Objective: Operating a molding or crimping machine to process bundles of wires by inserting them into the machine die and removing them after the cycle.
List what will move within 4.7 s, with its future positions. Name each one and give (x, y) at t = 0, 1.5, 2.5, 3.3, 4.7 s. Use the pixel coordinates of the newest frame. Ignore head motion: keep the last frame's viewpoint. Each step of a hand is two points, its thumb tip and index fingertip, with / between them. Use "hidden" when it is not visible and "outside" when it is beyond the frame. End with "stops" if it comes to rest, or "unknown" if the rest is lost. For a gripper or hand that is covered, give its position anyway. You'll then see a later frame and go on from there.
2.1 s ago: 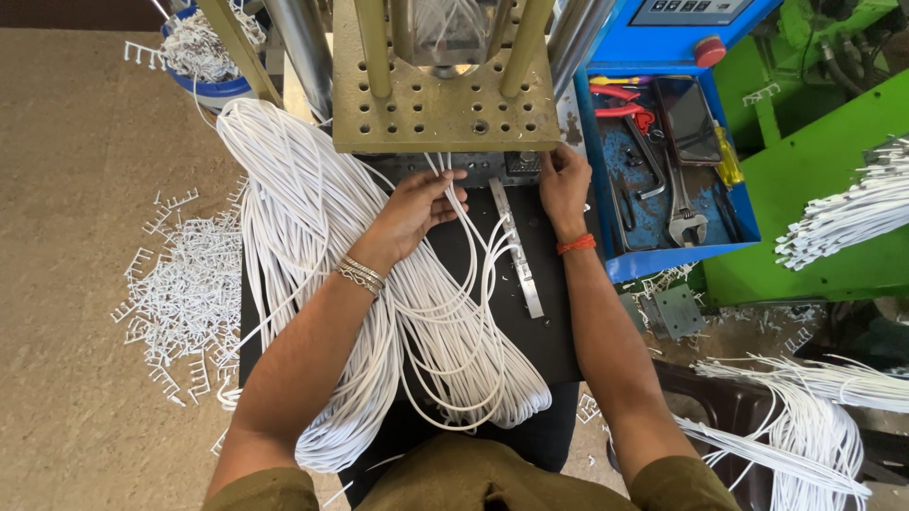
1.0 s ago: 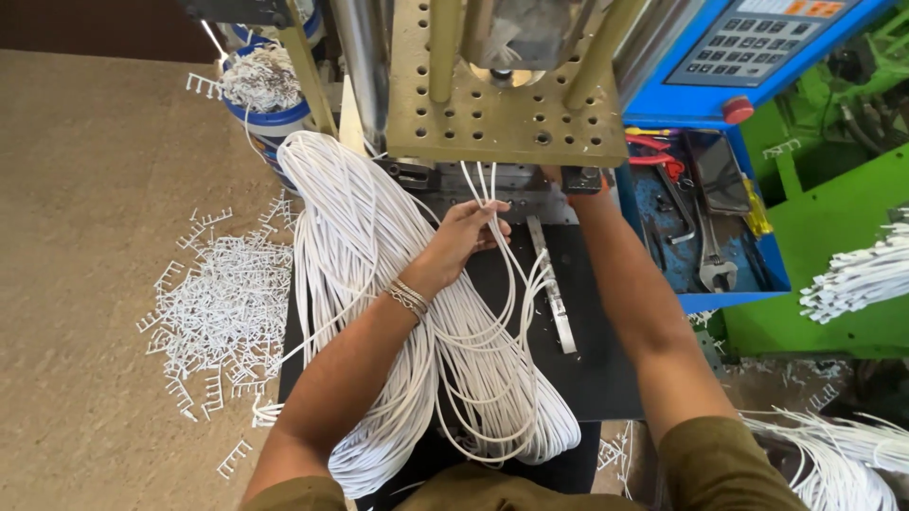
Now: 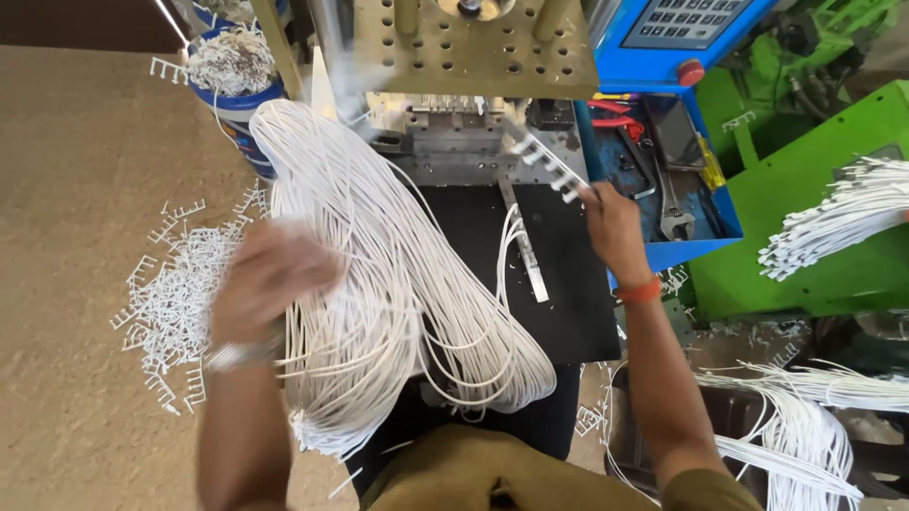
slotted metal cable-holder bar: (524, 241) (535, 164) hidden hidden hidden
slotted metal cable-holder bar: (544, 153) (568, 211) hidden hidden (551, 194)
small bunch of white cables: (504, 253) (467, 179) (468, 191) stops
white comb-shaped plastic runner: (548, 168) (554, 221) (554, 221) (554, 221) hidden
left hand: (314, 273)/(326, 269) (471, 156)/(477, 182) (438, 126)/(428, 101) (448, 129)/(445, 110) (606, 258)/(599, 257)
right hand: (585, 190)/(587, 198) (504, 94)/(504, 67) (463, 95)/(466, 74) (497, 105)/(502, 86) (587, 275)/(592, 268)

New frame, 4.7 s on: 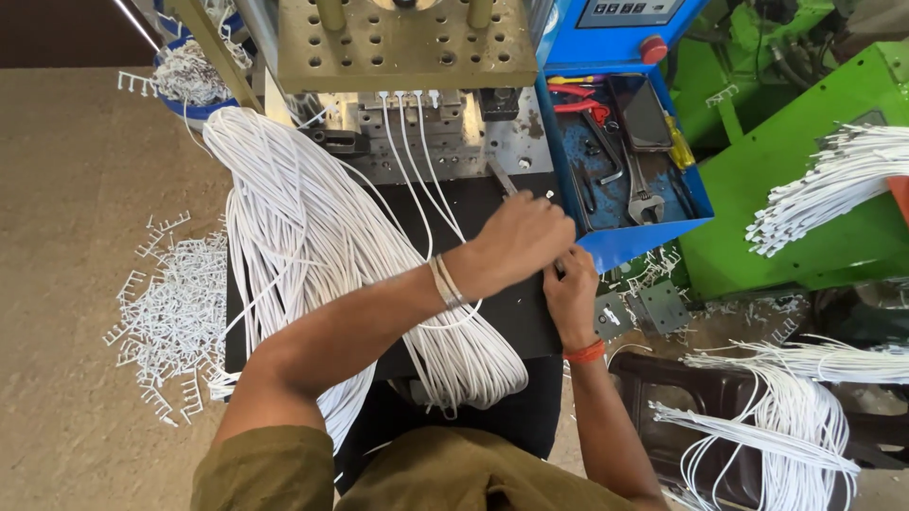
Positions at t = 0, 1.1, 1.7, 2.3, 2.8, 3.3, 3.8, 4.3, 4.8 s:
slotted metal cable-holder bar: (504, 182) (512, 209) (509, 203) (508, 200) (505, 200) (514, 223) stops
left hand: (556, 240)/(549, 240) (405, 93)/(411, 86) (396, 77)/(396, 75) (390, 67)/(404, 62) (388, 71)/(396, 67) (424, 256)/(433, 268) (442, 408)/(427, 411) (441, 404)/(439, 406) (442, 403)/(435, 410)
right hand: (550, 260)/(554, 253) (538, 253)/(540, 230) (541, 243)/(539, 232) (540, 243)/(537, 233) (540, 243)/(537, 233) (525, 265)/(537, 245) stops

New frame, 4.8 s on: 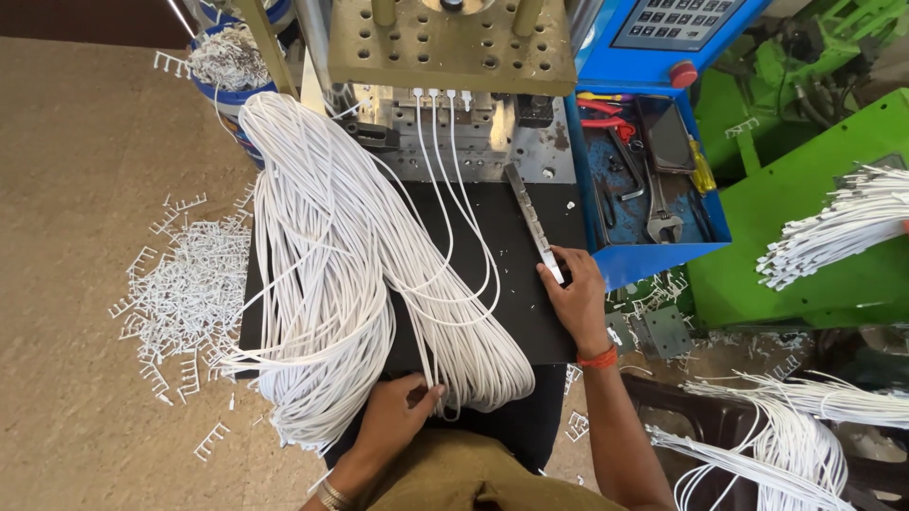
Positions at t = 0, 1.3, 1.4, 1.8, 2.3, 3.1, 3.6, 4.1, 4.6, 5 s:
slotted metal cable-holder bar: (533, 223) (534, 221) (534, 221) (534, 221) (534, 221) (548, 221) (529, 186) (557, 229) (562, 225) (560, 232)
small bunch of white cables: (433, 390) (553, 333) (558, 301) (583, 287) (546, 284) (559, 297) (551, 299) (561, 309) stops
left hand: (442, 388)/(434, 395) (547, 357)/(531, 372) (535, 336)/(527, 361) (515, 379)/(503, 384) (532, 230)/(543, 225) (524, 181)/(520, 185) (573, 254)/(560, 241) (538, 197)/(535, 201) (550, 201)/(542, 204) (558, 223)/(547, 217)
right hand: (541, 266)/(553, 248) (552, 349)/(551, 325) (576, 311)/(592, 298) (589, 281)/(561, 275) (560, 270)/(533, 266) (573, 269)/(551, 269) (575, 275)/(563, 253) (584, 268)/(560, 257) (581, 266)/(553, 259) (580, 267)/(552, 258)

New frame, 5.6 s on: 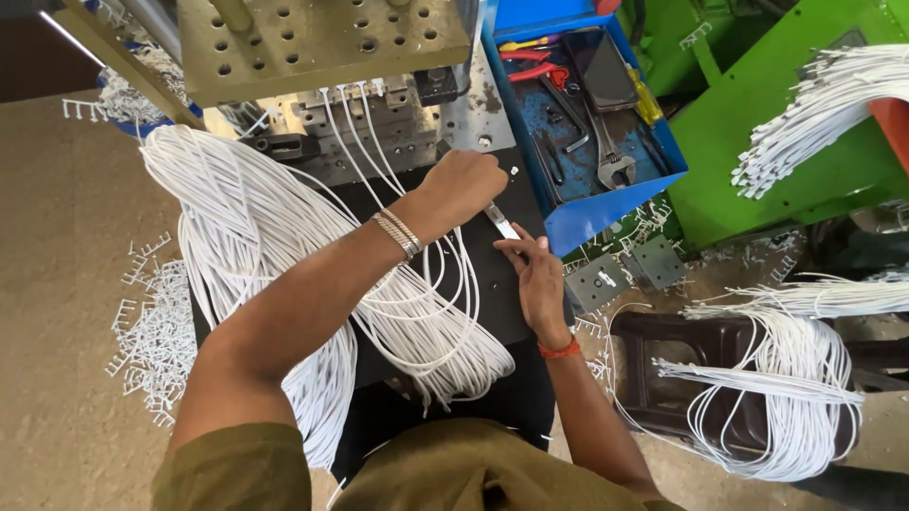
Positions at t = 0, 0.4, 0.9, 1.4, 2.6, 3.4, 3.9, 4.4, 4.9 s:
slotted metal cable-holder bar: (496, 216) (497, 214) (493, 223) (464, 203) (469, 204) (466, 203) (478, 209) stops
left hand: (490, 190)/(487, 192) (495, 182)/(490, 185) (494, 191)/(488, 178) (337, 75)/(334, 70) (326, 80)/(340, 64) (207, 180)/(202, 149) (411, 429)/(408, 403) (410, 443)/(411, 430) (399, 473)/(407, 462)
right hand: (546, 239)/(501, 247) (541, 238)/(502, 246) (502, 242)/(504, 225) (477, 250)/(486, 228) (481, 248)/(491, 229) (480, 246)/(490, 232) (525, 294)/(528, 265) (541, 342)/(516, 300) (529, 359)/(512, 301)

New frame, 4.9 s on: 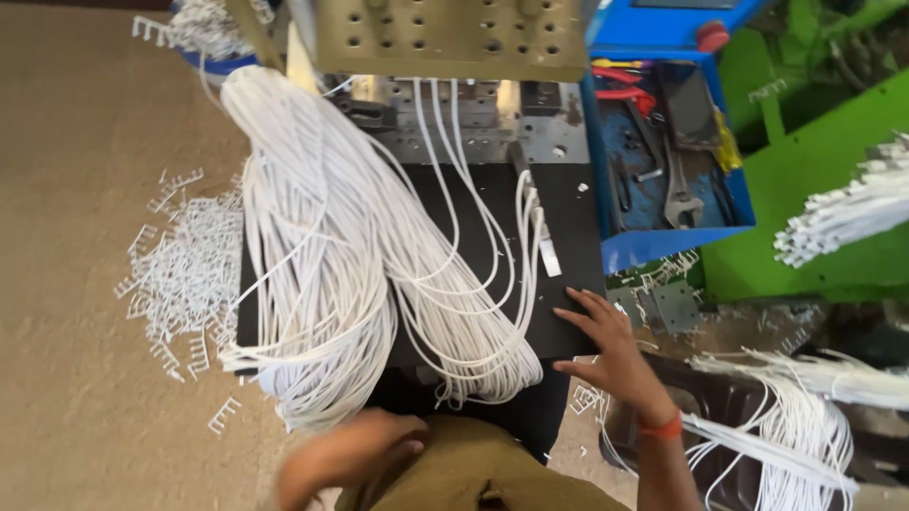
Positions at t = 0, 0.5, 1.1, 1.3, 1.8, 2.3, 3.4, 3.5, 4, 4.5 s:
left hand: (416, 447)/(422, 438) outside outside (508, 398)/(528, 348) (447, 160)/(423, 155) (459, 142)/(471, 147) stops
right hand: (562, 365)/(561, 306) (561, 247)/(566, 246) (567, 249)/(570, 247) (567, 249)/(571, 245) (548, 256)/(558, 239) (551, 255)/(562, 244) (557, 257)/(564, 248) (556, 256)/(566, 246) (555, 258)/(565, 245) (553, 269)/(561, 245)

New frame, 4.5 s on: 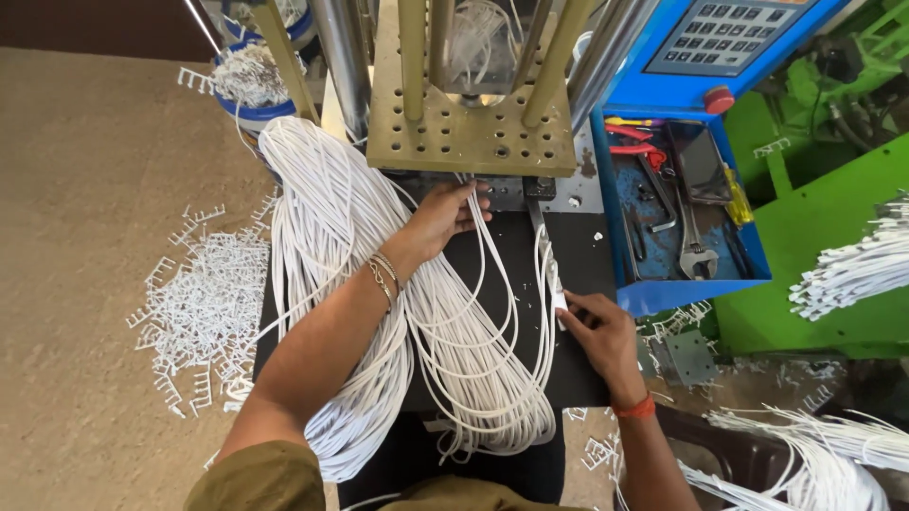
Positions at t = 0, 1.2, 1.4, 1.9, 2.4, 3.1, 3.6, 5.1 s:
right hand: (560, 312)/(567, 289) (540, 167)/(537, 157) stops

